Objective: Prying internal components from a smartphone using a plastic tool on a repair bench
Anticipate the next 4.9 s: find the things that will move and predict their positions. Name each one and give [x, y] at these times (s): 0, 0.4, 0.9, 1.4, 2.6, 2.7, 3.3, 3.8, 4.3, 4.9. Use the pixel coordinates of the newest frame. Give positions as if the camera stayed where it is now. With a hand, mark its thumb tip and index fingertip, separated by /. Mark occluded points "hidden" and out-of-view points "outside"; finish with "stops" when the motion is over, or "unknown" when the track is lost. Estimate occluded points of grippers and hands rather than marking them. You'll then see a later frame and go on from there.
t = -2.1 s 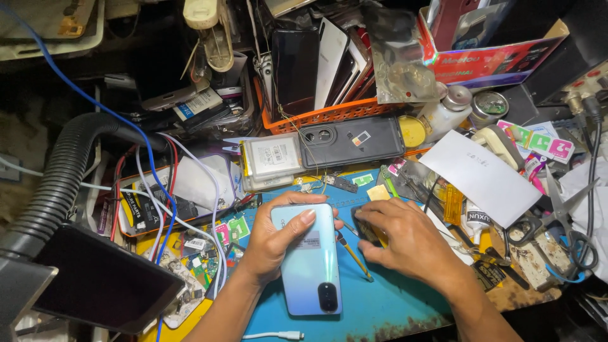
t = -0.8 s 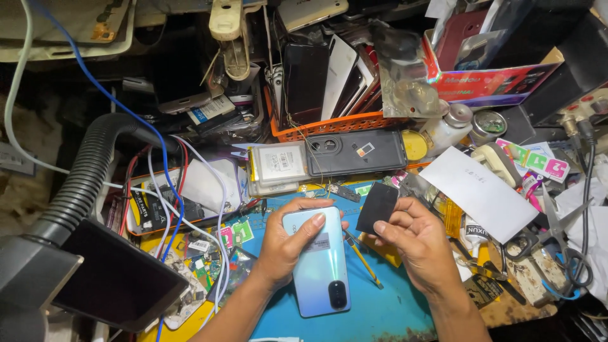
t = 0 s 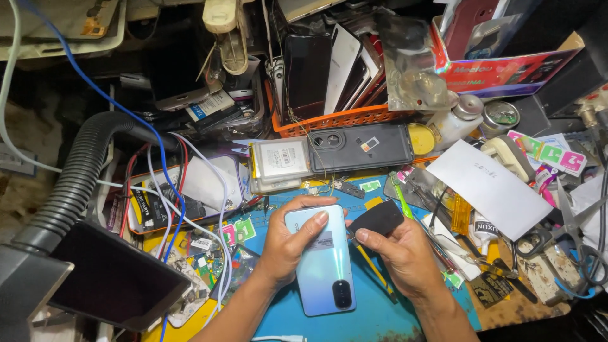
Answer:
large black pry card with gold text on one side: [376, 220] [377, 223] [380, 226] [381, 232] [363, 210] [363, 211] [363, 207] [377, 224] [380, 229] [384, 226]
left hand: [329, 217]/[336, 204] [329, 219]/[337, 207] [331, 222]/[339, 210] [332, 223]/[340, 211] [321, 209]/[331, 199] [322, 208]/[333, 198] [315, 209]/[324, 196] [326, 221]/[336, 205] [331, 225]/[341, 211] [333, 228]/[344, 213]
right hand: [358, 233]/[350, 225] [359, 233]/[357, 237] [358, 237]/[356, 235] [357, 240]/[354, 236] [352, 245]/[351, 223] [357, 245]/[352, 221] [382, 228]/[391, 201] [348, 235]/[346, 233] [352, 235]/[349, 237] [356, 231]/[354, 240]

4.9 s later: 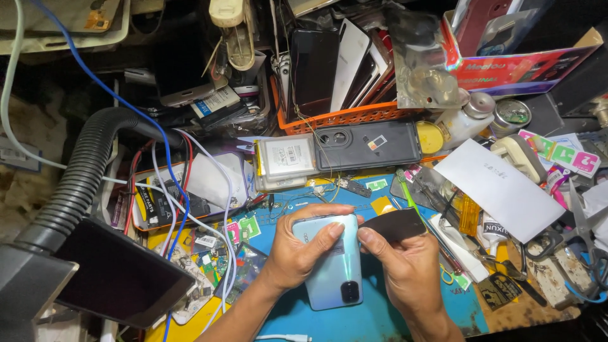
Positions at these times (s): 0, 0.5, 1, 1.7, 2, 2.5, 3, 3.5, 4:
light blue smartphone: [330, 263] [329, 263] [328, 264] [327, 270] [331, 274] [327, 278] [327, 278] [330, 256] [326, 240]
large black pry card with gold text on one side: [392, 226] [389, 221] [388, 216] [384, 203] [385, 210] [370, 210] [374, 209] [349, 174] [345, 177]
left hand: [341, 227]/[352, 213] [340, 226]/[350, 211] [340, 226]/[350, 213] [315, 220]/[350, 206] [327, 217]/[364, 209] [335, 220]/[365, 222] [332, 219]/[363, 209] [321, 196]/[342, 202] [323, 189]/[340, 201]
right hand: [363, 231]/[362, 240] [360, 225]/[359, 232] [359, 223]/[362, 235] [367, 224]/[367, 217] [367, 230]/[367, 220] [364, 224]/[375, 237] [363, 225]/[359, 226] [466, 252]/[482, 231] [540, 339]/[535, 331]

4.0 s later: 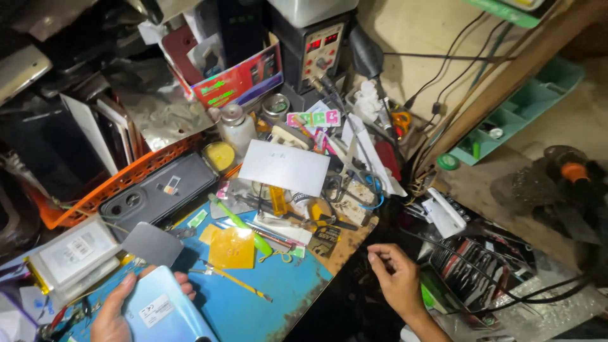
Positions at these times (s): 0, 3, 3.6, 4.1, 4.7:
light blue smartphone: [166, 312] [190, 317] [181, 326] [182, 319] [178, 314]
large black pry card with gold text on one side: [152, 244] [161, 236] [165, 235] [164, 232] [156, 234]
left hand: [131, 270]/[163, 267] [137, 261]/[181, 252] [140, 266]/[175, 255] [145, 263]/[172, 254] [140, 266]/[167, 257]

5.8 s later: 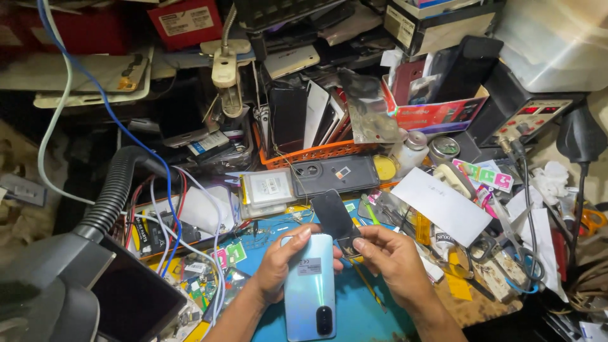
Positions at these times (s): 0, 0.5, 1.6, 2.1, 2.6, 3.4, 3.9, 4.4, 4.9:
large black pry card with gold text on one side: [332, 213] [333, 218] [382, 201] [373, 244] [360, 249] [368, 228] [382, 243] [366, 252] [362, 260]
small black pry card with gold print: [351, 246] [346, 246] [342, 233] [345, 252] [343, 256] [345, 250] stops
left hand: [309, 232]/[324, 235] [312, 233]/[324, 243] [309, 230]/[327, 230] [317, 235]/[334, 242] [320, 239]/[337, 243] [317, 240]/[335, 243] [319, 242]/[336, 243] stops
right hand: [355, 244]/[352, 235] [348, 242]/[343, 242] [375, 212]/[384, 201] [364, 247]/[370, 223] [351, 248]/[351, 241] [368, 253]/[373, 229] [382, 243]/[375, 234] [355, 246]/[354, 243] [350, 252]/[350, 249]

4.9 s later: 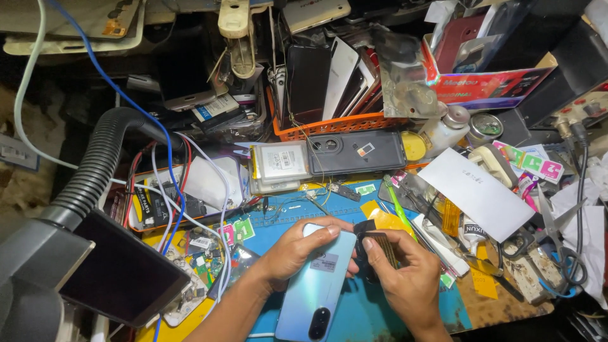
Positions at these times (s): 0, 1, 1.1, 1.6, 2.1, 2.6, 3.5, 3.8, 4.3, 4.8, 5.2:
large black pry card with gold text on one side: [382, 251] [379, 243] [379, 244] [378, 238] [377, 239] [375, 239] [409, 229] [382, 208] stops
small black pry card with gold print: [362, 237] [364, 253] [364, 254] [363, 246] [361, 246] [361, 248] [366, 237] stops
left hand: [339, 230]/[355, 232] [341, 231]/[354, 237] [342, 232]/[353, 238] [337, 227]/[355, 231] [338, 227]/[354, 232] [338, 226]/[351, 230] [341, 229]/[351, 227] [342, 232]/[353, 230] [341, 231]/[354, 239] [346, 233]/[354, 243] [347, 234]/[353, 249]
right hand: [369, 242]/[368, 238] [366, 240]/[359, 235] [366, 240]/[359, 236] [367, 232]/[360, 230] [367, 234]/[363, 229] [365, 234]/[361, 226] [400, 219]/[393, 206] [378, 239]/[377, 222] [368, 249]/[364, 249] [368, 244]/[362, 245] [361, 241]/[361, 243]

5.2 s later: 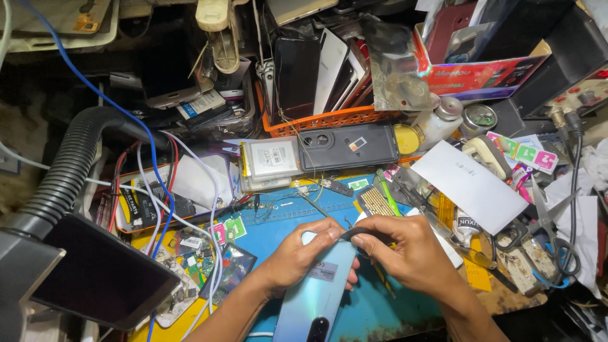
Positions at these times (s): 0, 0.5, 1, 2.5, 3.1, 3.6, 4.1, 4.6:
light blue smartphone: [315, 289] [318, 286] [319, 287] [326, 282] [313, 291] [305, 296] [305, 296] [309, 291]
small black pry card with gold print: [361, 234] [365, 234] [372, 237] [381, 226] [376, 239] [364, 243] [362, 243] [352, 236]
left hand: [341, 230]/[347, 245] [336, 228]/[346, 242] [334, 226]/[354, 244] [333, 220]/[358, 231] [337, 225]/[361, 251] [346, 224]/[350, 256] [345, 222]/[348, 261] [343, 227]/[357, 277]
right hand: [355, 238]/[355, 239] [362, 245]/[358, 239] [366, 250]/[361, 237] [367, 237]/[365, 225] [367, 252]/[358, 239] [356, 257]/[347, 248] [354, 254]/[342, 245] [344, 246]/[336, 237]

